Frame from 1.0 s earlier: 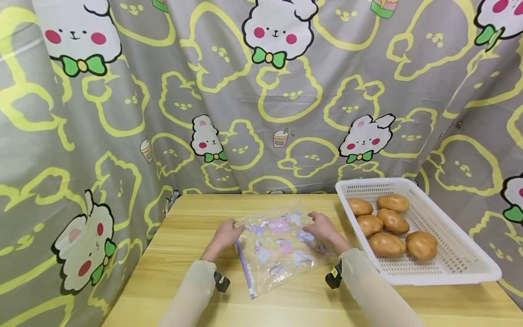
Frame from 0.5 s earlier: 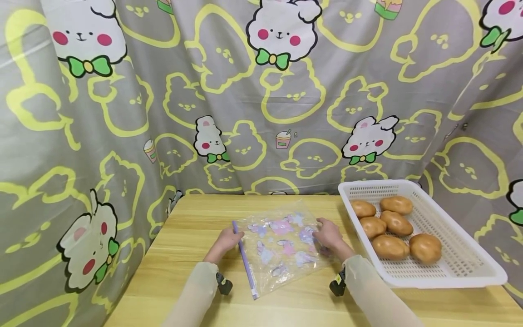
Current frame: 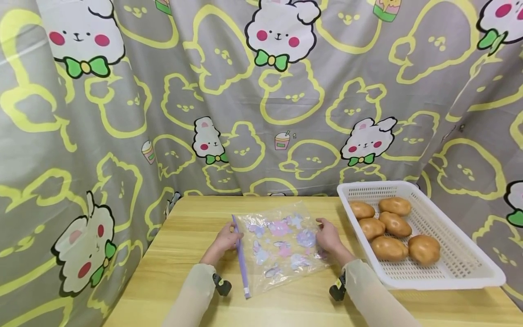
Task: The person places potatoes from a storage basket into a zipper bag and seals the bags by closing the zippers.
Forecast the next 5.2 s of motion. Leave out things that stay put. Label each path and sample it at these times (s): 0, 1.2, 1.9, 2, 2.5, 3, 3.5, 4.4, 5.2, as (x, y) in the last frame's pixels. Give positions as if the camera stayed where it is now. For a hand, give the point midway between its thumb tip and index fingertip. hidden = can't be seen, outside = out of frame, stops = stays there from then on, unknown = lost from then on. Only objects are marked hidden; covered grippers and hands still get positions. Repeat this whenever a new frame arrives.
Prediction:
clear patterned zipper bag with purple zipper: (281, 248) (266, 234) (263, 236) (263, 237) (269, 241) (273, 245) (278, 243) (284, 235) (275, 230)
left hand: (240, 232) (228, 213) (240, 202) (244, 201) (259, 200) (266, 197) (252, 197) (238, 208) (236, 203)
right hand: (321, 228) (307, 239) (295, 202) (292, 197) (282, 195) (285, 200) (294, 199) (307, 196) (307, 202)

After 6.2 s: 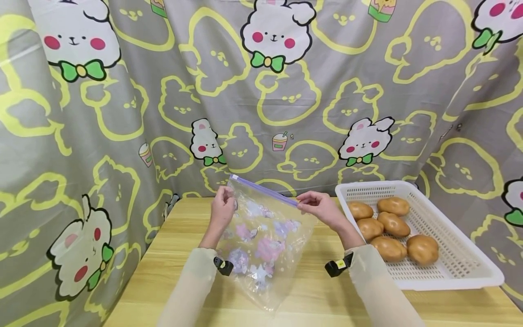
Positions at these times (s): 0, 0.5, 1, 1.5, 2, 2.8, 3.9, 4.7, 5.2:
left hand: (232, 196) (238, 194) (238, 191) (264, 207) (281, 216) (280, 216) (280, 211) (279, 214) (283, 216)
right hand: (298, 205) (292, 222) (293, 224) (292, 225) (288, 233) (288, 235) (296, 235) (307, 229) (300, 224)

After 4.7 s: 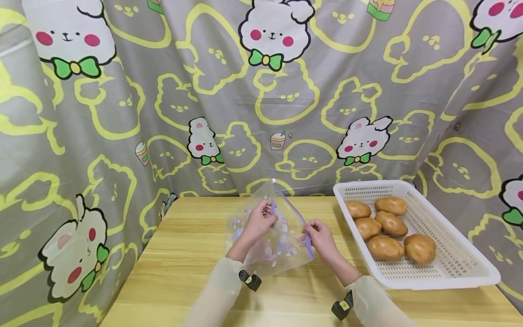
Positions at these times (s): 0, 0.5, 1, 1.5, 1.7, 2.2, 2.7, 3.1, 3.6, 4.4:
left hand: (277, 214) (281, 216) (271, 215) (265, 210) (262, 209) (257, 209) (251, 208) (246, 208) (252, 208) (258, 205)
right hand: (305, 229) (298, 223) (301, 219) (303, 218) (302, 217) (300, 215) (299, 214) (299, 217) (297, 219) (318, 204)

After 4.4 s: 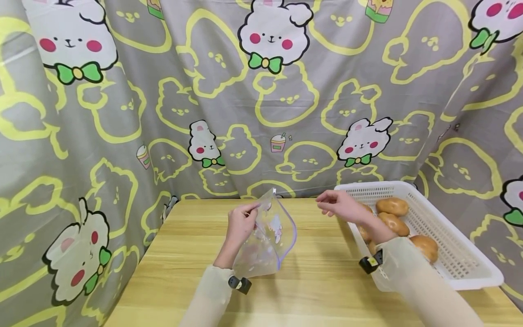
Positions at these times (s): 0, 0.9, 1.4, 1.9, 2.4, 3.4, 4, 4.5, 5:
brown potato: (365, 233) (365, 233) (368, 229) (368, 229) (369, 230) (371, 216) (357, 206) (331, 208) (310, 215)
right hand: (319, 205) (362, 220) (365, 226) (366, 227) (368, 231) (372, 216) (356, 206) (330, 209) (309, 213)

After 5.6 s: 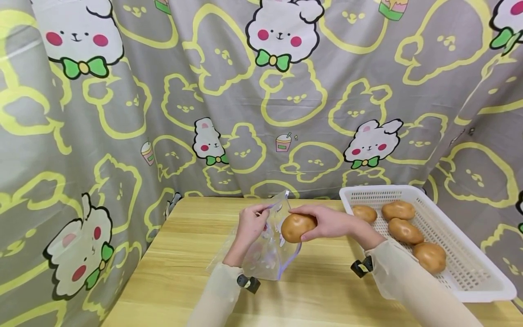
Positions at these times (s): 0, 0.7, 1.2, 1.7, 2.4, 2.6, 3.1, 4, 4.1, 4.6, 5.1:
clear patterned zipper bag with purple zipper: (264, 242) (264, 242) (264, 240) (270, 240) stops
brown potato: (298, 227) (296, 233) (294, 237) (292, 239) (287, 241) (287, 240) (277, 245) stops
right hand: (294, 226) (292, 232) (291, 235) (288, 237) (289, 237) (289, 235) (295, 228) (374, 235) (380, 238) (392, 250) (393, 258)

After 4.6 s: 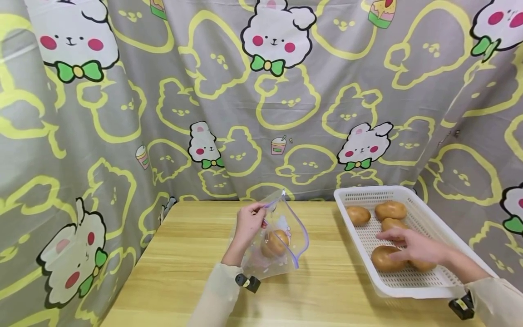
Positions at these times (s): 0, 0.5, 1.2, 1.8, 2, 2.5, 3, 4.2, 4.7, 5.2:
brown potato: (389, 259) (389, 259) (388, 260) (389, 258) (391, 255) (391, 240) (371, 229) (323, 218) (307, 223) (299, 233)
right hand: (385, 248) (386, 256) (386, 256) (388, 256) (392, 253) (391, 238) (370, 229) (321, 218) (305, 220) (295, 233)

